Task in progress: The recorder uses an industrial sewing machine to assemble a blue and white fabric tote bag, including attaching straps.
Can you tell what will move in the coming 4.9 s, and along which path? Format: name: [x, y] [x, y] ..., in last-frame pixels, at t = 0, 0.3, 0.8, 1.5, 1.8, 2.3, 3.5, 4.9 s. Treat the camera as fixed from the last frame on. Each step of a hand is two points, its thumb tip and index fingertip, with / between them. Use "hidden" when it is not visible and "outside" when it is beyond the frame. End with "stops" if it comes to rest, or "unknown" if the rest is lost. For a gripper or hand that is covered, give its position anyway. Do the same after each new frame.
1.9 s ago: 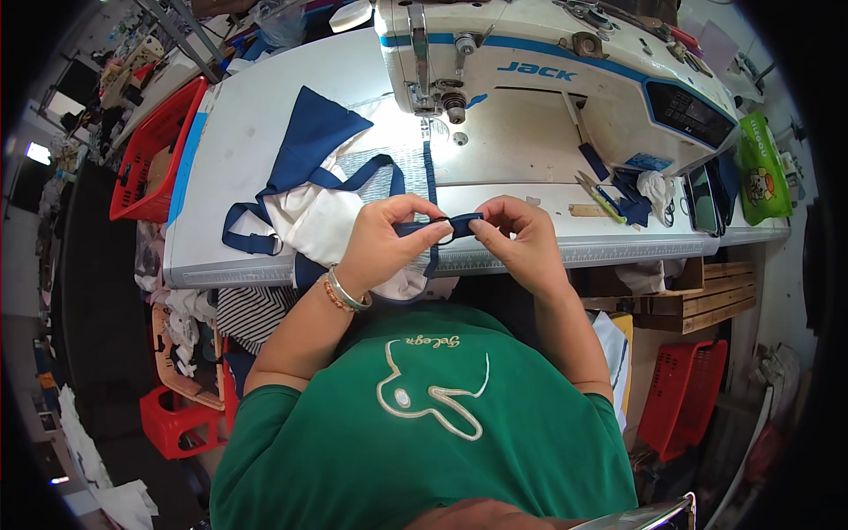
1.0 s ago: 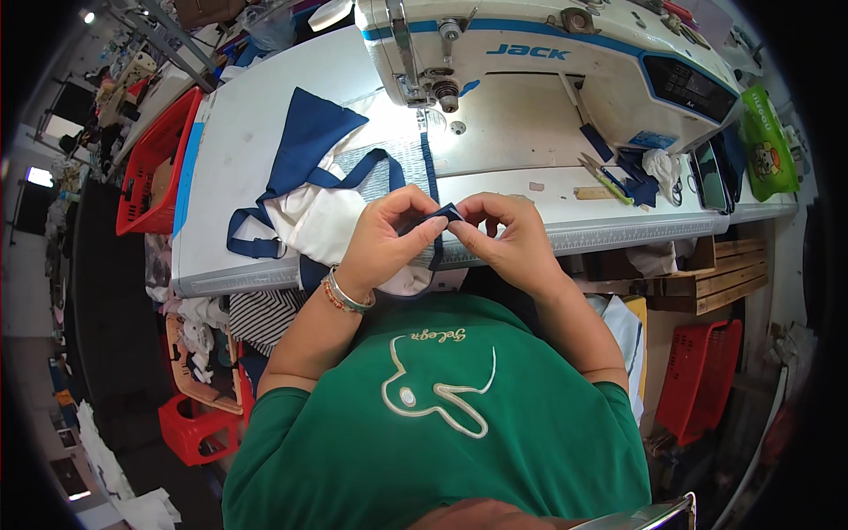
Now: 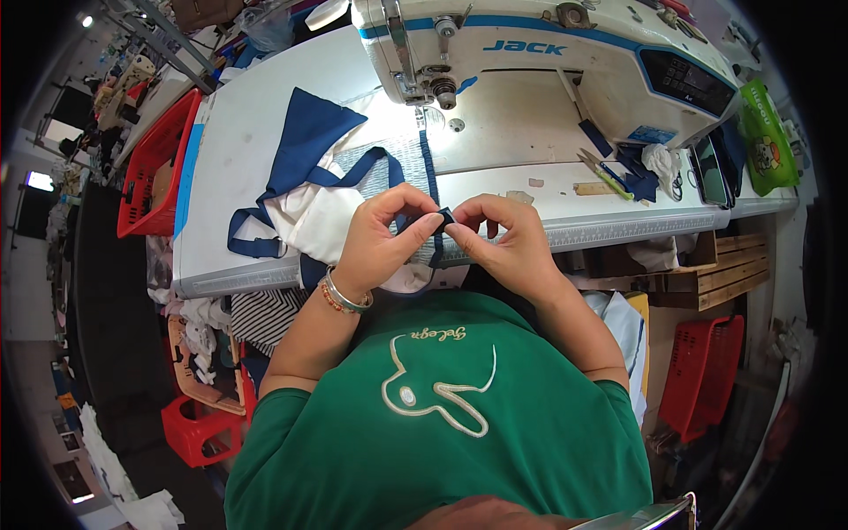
blue and white fabric bag with straps: [334, 203] [333, 203] [344, 191] [359, 205] [362, 204] [371, 202] stops
left hand: [436, 221]/[434, 215] [436, 221]/[436, 211] [285, 187]/[286, 181] [407, 148]/[405, 142] [414, 148]/[407, 151] [414, 149]/[399, 151] [410, 153]/[406, 155] [419, 141]/[410, 149]
right hand: [449, 233]/[454, 224] [450, 231]/[455, 222] [387, 223]/[388, 203] [434, 194]/[424, 157] [435, 199]/[427, 162] [431, 202]/[423, 164] [432, 203]/[427, 168] [438, 197]/[430, 149]

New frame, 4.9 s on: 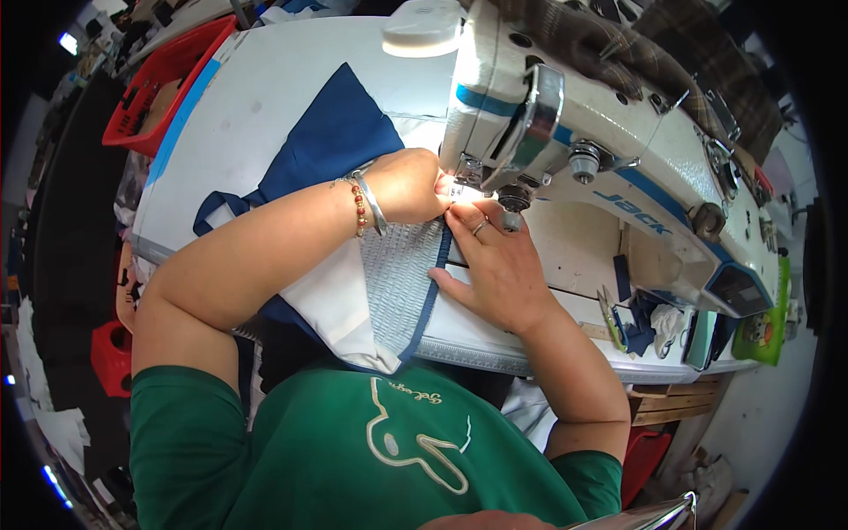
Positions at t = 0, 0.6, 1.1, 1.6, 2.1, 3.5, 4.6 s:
blue and white fabric bag with straps: [364, 249] [361, 274] [356, 228] [359, 219] stops
left hand: [444, 196]/[430, 199] [426, 237]/[438, 221] [425, 240]/[443, 218] [421, 233]/[441, 215] [426, 222]/[449, 205] [425, 220]/[443, 202] [427, 214]/[443, 201]
right hand: [439, 273]/[453, 216] [441, 273]/[454, 217] [447, 279]/[456, 221] [449, 272]/[459, 215] [448, 261]/[460, 210] [453, 254]/[461, 204] [509, 209]/[514, 208]

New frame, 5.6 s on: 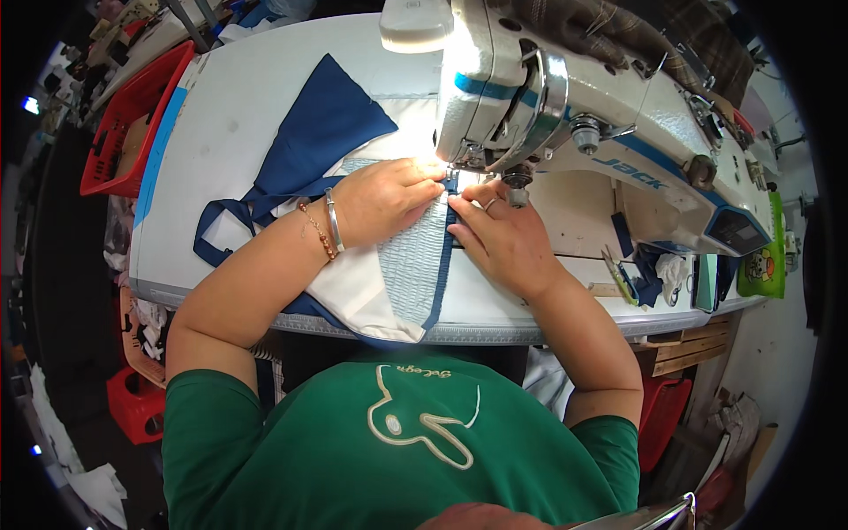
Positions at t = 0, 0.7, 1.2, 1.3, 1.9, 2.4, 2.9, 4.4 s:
left hand: [424, 205]/[437, 190] [422, 197]/[436, 184] [426, 196]/[435, 183] [426, 198]/[430, 186] [436, 194]/[430, 185] [434, 191]/[435, 179] [423, 195]/[431, 183] [417, 208]/[440, 190]
right hand: [455, 229]/[454, 201] [454, 233]/[454, 203] [455, 232]/[455, 204] [455, 232]/[456, 203] [460, 198]/[461, 184] [475, 186]/[471, 188] [471, 187]/[463, 181] [479, 218]/[461, 195]

